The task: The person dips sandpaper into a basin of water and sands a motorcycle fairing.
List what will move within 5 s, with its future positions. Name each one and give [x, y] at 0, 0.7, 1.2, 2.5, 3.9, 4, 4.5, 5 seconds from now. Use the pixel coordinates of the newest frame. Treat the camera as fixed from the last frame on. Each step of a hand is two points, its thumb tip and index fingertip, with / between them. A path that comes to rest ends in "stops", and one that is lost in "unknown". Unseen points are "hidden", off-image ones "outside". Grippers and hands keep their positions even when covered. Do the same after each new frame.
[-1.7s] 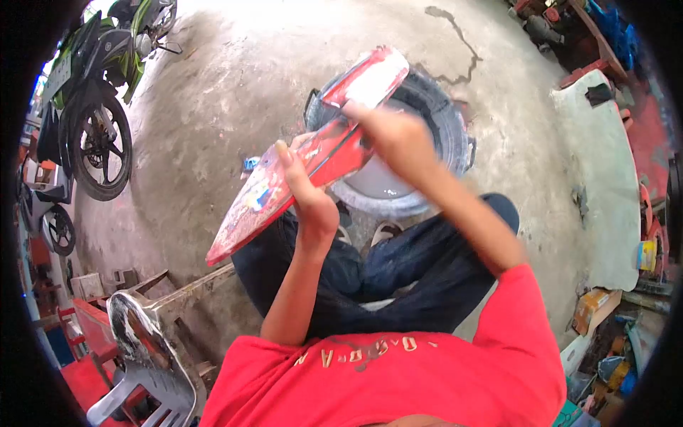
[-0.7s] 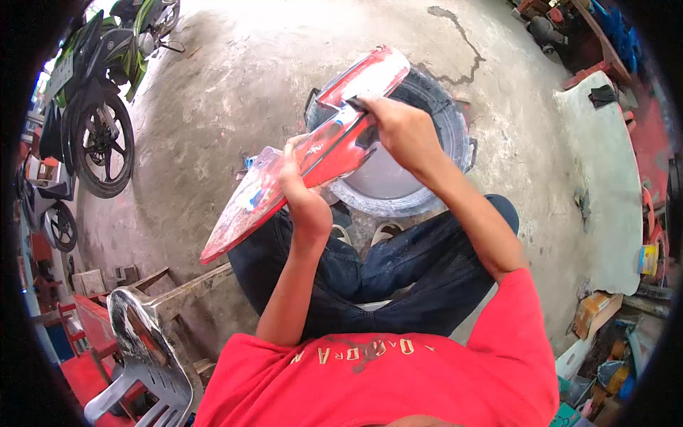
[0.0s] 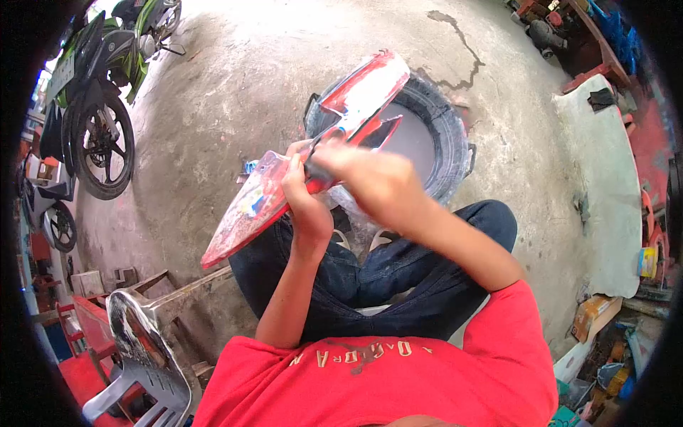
red and white motorcycle fairing: [306, 156] [319, 156] [322, 156] [328, 155] [319, 150] [325, 153] [330, 143] [332, 144]
dark folded sandpaper: [317, 171] [337, 131] [349, 122] [363, 114] [325, 169] [340, 139] [325, 177] [324, 183]
left hand: [294, 158]/[313, 135] [291, 159]/[312, 138] [319, 164]/[310, 141] [270, 161]/[330, 137] [265, 161]/[321, 119] [268, 159]/[325, 123] [278, 149]/[322, 121] [273, 154]/[329, 122]
right hand: [346, 170]/[321, 155] [359, 146]/[353, 132] [370, 139]/[356, 121] [377, 131]/[358, 112] [357, 173]/[335, 154] [368, 154]/[346, 133] [357, 171]/[333, 150] [350, 171]/[342, 150]

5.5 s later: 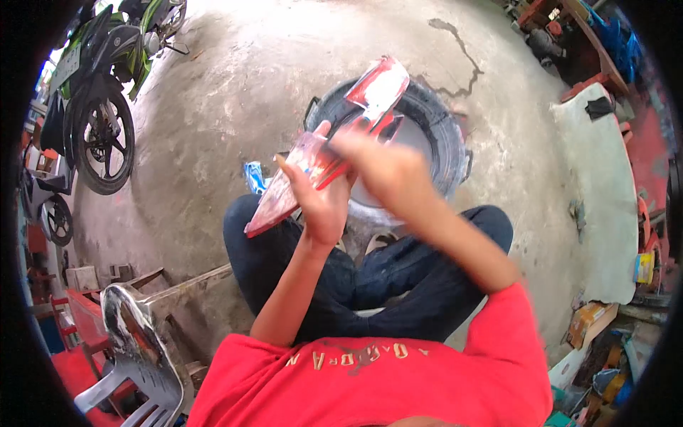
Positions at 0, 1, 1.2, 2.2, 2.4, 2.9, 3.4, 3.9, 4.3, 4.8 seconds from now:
dark folded sandpaper: [332, 149] [361, 118] [324, 167] [318, 186] [352, 130] [370, 114] [344, 137] [321, 179] [363, 121] [361, 125]
left hand: [267, 160]/[331, 122] [261, 162]/[325, 123] [263, 159]/[326, 121] [266, 168]/[327, 123] [262, 163]/[328, 119] [258, 168]/[323, 121] [253, 163]/[320, 120] [260, 162]/[317, 124] [262, 167]/[327, 123] [257, 166]/[323, 123]
right hand: [357, 160]/[337, 141] [378, 134]/[365, 119] [356, 164]/[343, 145] [342, 189]/[324, 172] [369, 145]/[359, 128] [386, 130]/[371, 111] [365, 146]/[347, 127] [347, 179]/[323, 166] [378, 137]/[367, 118] [377, 141]/[361, 123]

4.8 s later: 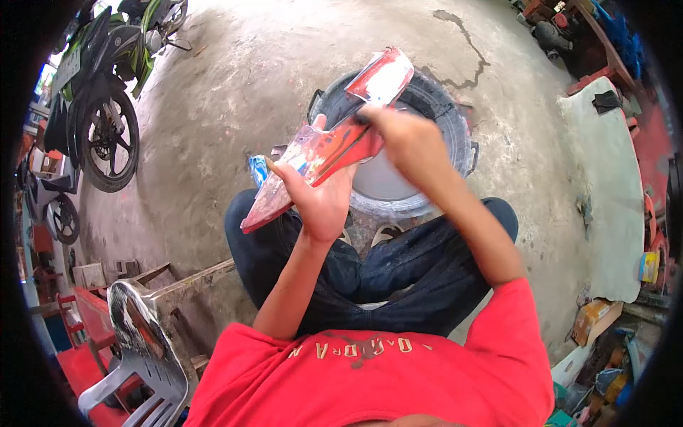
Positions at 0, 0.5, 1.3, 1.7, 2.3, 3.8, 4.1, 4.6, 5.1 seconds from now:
dark folded sandpaper: [363, 117] [335, 146] [333, 154] [366, 110] [333, 151] [357, 118] [364, 110] [368, 110] [356, 120]
left hand: [257, 160]/[324, 116] [255, 162]/[323, 118] [253, 161]/[320, 117] [250, 162]/[321, 113] [248, 159]/[319, 116] [255, 167]/[328, 117] [252, 166]/[325, 115] [243, 166]/[320, 115] [245, 165]/[316, 115]
right hand: [379, 133]/[363, 115] [364, 154]/[345, 130] [360, 161]/[338, 141] [384, 131]/[368, 114] [362, 157]/[342, 137] [373, 138]/[361, 115] [385, 129]/[368, 109] [386, 126]/[372, 111] [380, 130]/[365, 114]

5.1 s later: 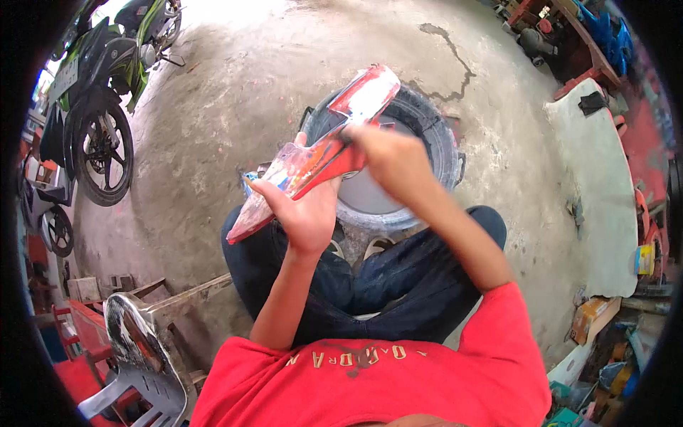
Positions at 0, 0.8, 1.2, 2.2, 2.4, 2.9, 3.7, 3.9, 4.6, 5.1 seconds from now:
dark folded sandpaper: [345, 137] [348, 133] [348, 130] [359, 118] [340, 142] [321, 168] [388, 99] [407, 128] [378, 172] [338, 134]
left hand: [242, 181]/[307, 133] [242, 181]/[306, 133] [245, 180]/[308, 132] [251, 185]/[314, 134] [248, 182]/[311, 132] [246, 180]/[305, 131] [260, 166]/[306, 129] [295, 153]/[311, 127] [321, 156]/[309, 140] [301, 150]/[317, 134]
right hand: [368, 146]/[353, 130] [369, 144]/[357, 127] [365, 148]/[349, 131] [376, 134]/[362, 119] [362, 145]/[346, 130] [346, 161]/[326, 145] [394, 99]/[392, 99] [408, 121]/[408, 129] [375, 168]/[380, 170] [358, 144]/[341, 126]

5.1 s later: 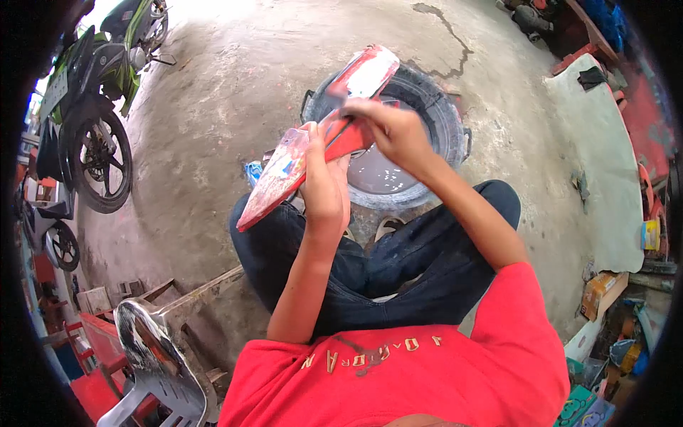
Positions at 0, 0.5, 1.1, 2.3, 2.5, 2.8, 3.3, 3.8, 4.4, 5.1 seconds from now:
dark folded sandpaper: [346, 111] [368, 95] [345, 118] [346, 138] [333, 174] [334, 169] [343, 146] [352, 121] [341, 158] [346, 125]
left hand: [309, 128]/[324, 112] [310, 136]/[321, 118] [276, 140]/[318, 116] [267, 158]/[326, 114] [275, 159]/[328, 120] [267, 163]/[328, 121] [265, 157]/[327, 113] [262, 158]/[326, 113] [259, 159]/[323, 117] [267, 153]/[328, 110]
right hand: [367, 121]/[348, 103] [378, 109]/[366, 93] [361, 129]/[347, 111] [370, 145]/[351, 128] [353, 173]/[330, 154] [352, 165]/[340, 148] [361, 149]/[345, 132] [365, 137]/[361, 121] [361, 156]/[341, 138] [371, 135]/[349, 116]

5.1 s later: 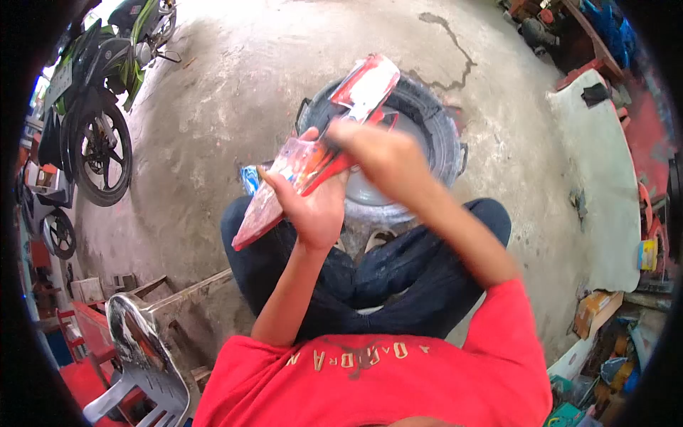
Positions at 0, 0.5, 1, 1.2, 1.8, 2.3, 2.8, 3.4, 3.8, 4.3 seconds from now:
dark folded sandpaper: [331, 141] [347, 125] [355, 113] [336, 144] [358, 106] [359, 110] [337, 140] [356, 111] [339, 127] [351, 119]
left hand: [250, 167]/[315, 124] [249, 176]/[314, 128] [247, 171]/[312, 129] [247, 169]/[309, 131] [252, 168]/[316, 130] [292, 152]/[316, 132] [289, 154]/[302, 128] [283, 155]/[299, 128] stops
right hand: [357, 151]/[334, 131] [365, 135]/[349, 116] [371, 134]/[359, 114] [355, 153]/[344, 130] [375, 122]/[361, 107] [369, 123]/[360, 109] [358, 144]/[338, 124] [368, 130]/[354, 111] [361, 135]/[348, 116] [365, 128]/[355, 110]

